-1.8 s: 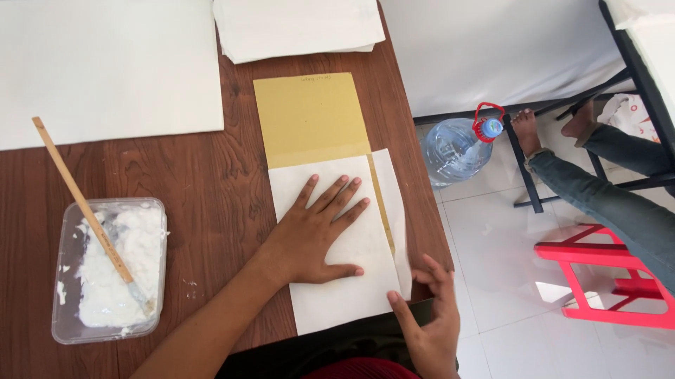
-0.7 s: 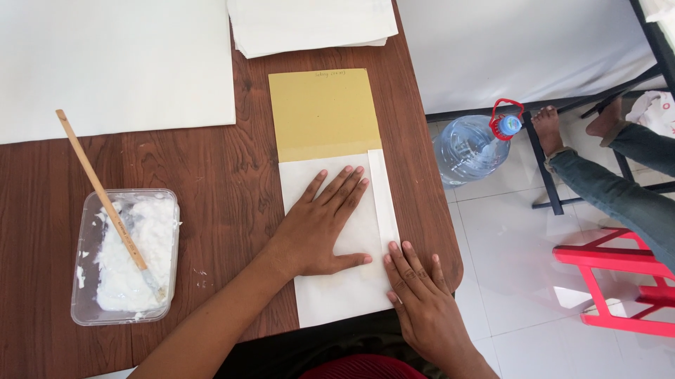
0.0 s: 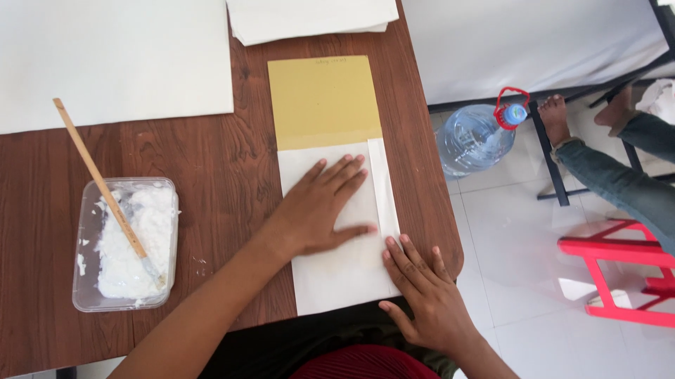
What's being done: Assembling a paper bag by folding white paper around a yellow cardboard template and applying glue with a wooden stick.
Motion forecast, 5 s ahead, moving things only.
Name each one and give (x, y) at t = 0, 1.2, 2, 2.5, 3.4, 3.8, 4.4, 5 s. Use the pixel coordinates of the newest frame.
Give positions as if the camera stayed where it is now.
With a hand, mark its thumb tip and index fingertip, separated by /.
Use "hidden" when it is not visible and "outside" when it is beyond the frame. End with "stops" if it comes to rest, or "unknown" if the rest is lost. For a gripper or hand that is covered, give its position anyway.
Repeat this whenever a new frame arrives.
yellow cardboard template: (325, 102) (325, 102) (325, 102) (325, 102) (325, 102) (325, 102) (315, 100) (308, 101)
left hand: (376, 229)/(367, 169) (375, 194)/(369, 155) (339, 175)/(366, 154) (341, 176)/(365, 154) (326, 170)/(356, 136) (356, 177)/(361, 154) (381, 191)/(378, 144) (377, 192)/(353, 131)
right hand: (381, 301)/(384, 254) (376, 204)/(366, 174) outside/(374, 281) (344, 216)/(363, 159) (360, 265)/(393, 227) (361, 267)/(397, 237) (388, 263)/(407, 264) (418, 253)/(436, 281)

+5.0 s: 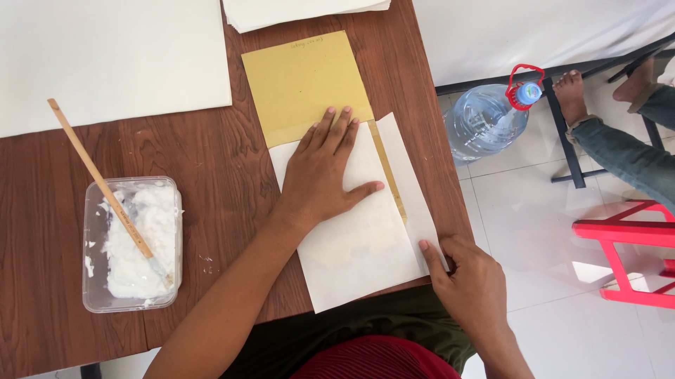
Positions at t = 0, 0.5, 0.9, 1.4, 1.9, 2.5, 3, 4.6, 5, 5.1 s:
white paper sheet being folded: (353, 211) (346, 214) (345, 212) (346, 211) (335, 206) (333, 204) (332, 207) (357, 198) (365, 195) (366, 193)
left hand: (382, 183)/(356, 120) (378, 173)/(357, 119) (365, 162)/(372, 121) (386, 169)/(372, 128) (377, 169)/(359, 119) (372, 171)/(359, 115) (370, 171)/(357, 117) (358, 154)/(353, 130) (352, 150)/(353, 129) (352, 148)/(352, 129)
right hand: (426, 244)/(446, 272) (416, 254)/(406, 225) (400, 283)/(399, 235) (405, 307)/(406, 264) (434, 261)/(414, 232) (396, 334)/(386, 261) (378, 248)/(373, 200) unknown

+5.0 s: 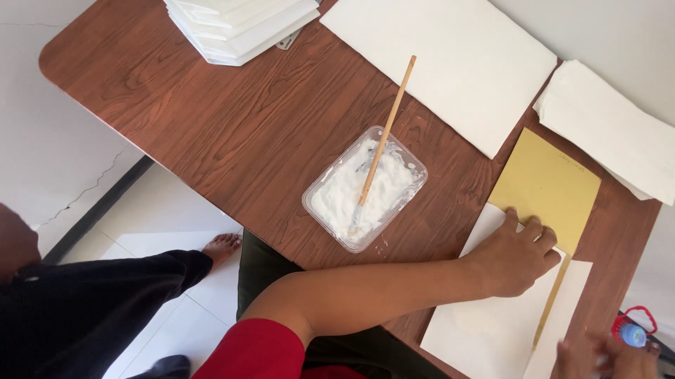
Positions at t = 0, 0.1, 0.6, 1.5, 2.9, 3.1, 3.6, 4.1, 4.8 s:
wooden glue stick brush: (383, 143) (383, 143) (378, 145) (482, 110) outside outside outside outside outside
left hand: (531, 263)/(545, 250) (534, 263)/(547, 250) (526, 259)/(539, 252) (527, 258)/(536, 254) (522, 307)/(545, 252) (524, 307)/(555, 255) (528, 311)/(556, 243) (525, 310)/(554, 242) (516, 325)/(558, 243)
right hand: (575, 332)/(596, 332) (567, 285)/(589, 287) (376, 87)/(379, 108) (463, 88)/(467, 113) outside outside outside outside outside

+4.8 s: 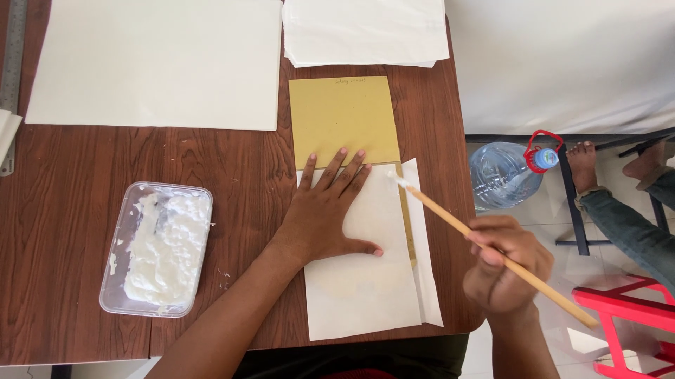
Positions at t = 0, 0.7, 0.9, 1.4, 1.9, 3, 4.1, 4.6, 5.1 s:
wooden glue stick brush: (491, 251) (514, 309) (529, 320) (488, 190) (520, 189) (503, 360) (539, 351) outside (521, 371)
left hand: (384, 255)/(368, 163) (384, 260)/(367, 164) (383, 261)/(368, 164) (383, 267)/(367, 163) (383, 266)/(369, 164) (381, 277)/(383, 176) stops
right hand: (489, 251)/(482, 237) (505, 313)/(490, 294) (515, 324)/(497, 304) (484, 179)/(475, 207) (498, 183)/(482, 188) outside/(499, 359) (532, 363)/(508, 335) outside outside/(525, 372)

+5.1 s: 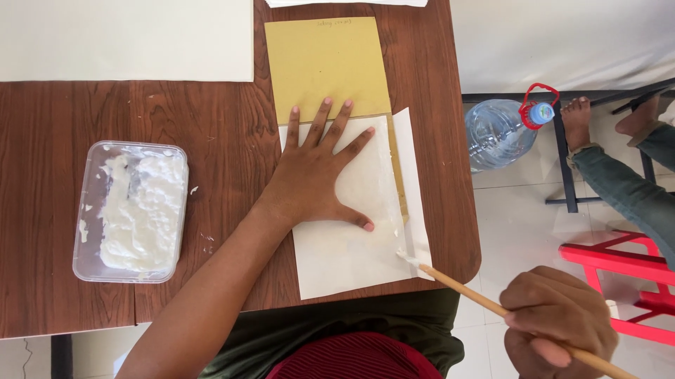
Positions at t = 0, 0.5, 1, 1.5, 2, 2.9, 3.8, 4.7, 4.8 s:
white paper sheet being folded: (354, 202) (355, 202) (356, 201) (354, 204) (374, 203) (333, 218) (358, 204) (355, 214) (355, 216)
wooden glue stick brush: (517, 319) (527, 312) (538, 307) (542, 317) (385, 127) (142, 149) (135, 159) stops
left hand: (375, 234)/(373, 127) (375, 233)/(373, 127) (376, 233)/(373, 127) (375, 233)/(373, 126) (378, 226)/(360, 113) (339, 236)/(322, 125) (374, 196)/(361, 123) (386, 205)/(380, 137) (386, 200)/(380, 137)
right hand: (552, 347)/(521, 319) (555, 333)/(526, 309) (540, 314)/(517, 292) (547, 320)/(517, 305) (455, 96)/(441, 118) (91, 121)/(129, 123) (431, 174)/(421, 140) (404, 176)/(402, 138) (403, 177)/(402, 138)

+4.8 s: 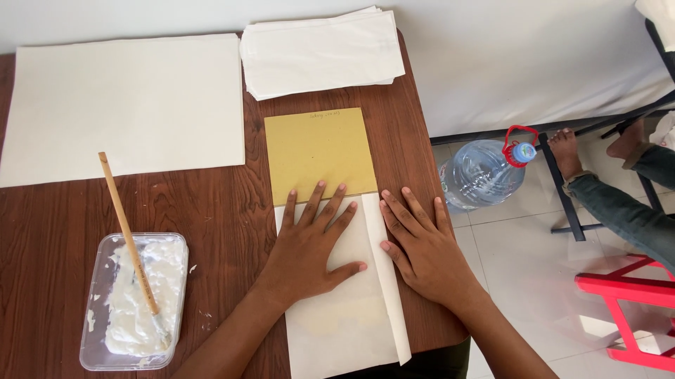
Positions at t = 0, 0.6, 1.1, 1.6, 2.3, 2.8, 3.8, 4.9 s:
left hand: (367, 267)/(357, 206) (361, 263)/(353, 205) (368, 262)/(355, 201) (370, 249)/(354, 196) (370, 245)/(355, 196) (359, 238)/(352, 195) stops
right hand: (382, 242)/(378, 205) (376, 244)/(378, 204) (374, 244)/(378, 203) (377, 239)/(379, 201) (378, 239)/(377, 202) (376, 234)/(373, 200) (399, 288)/(383, 251) outside/(428, 360)

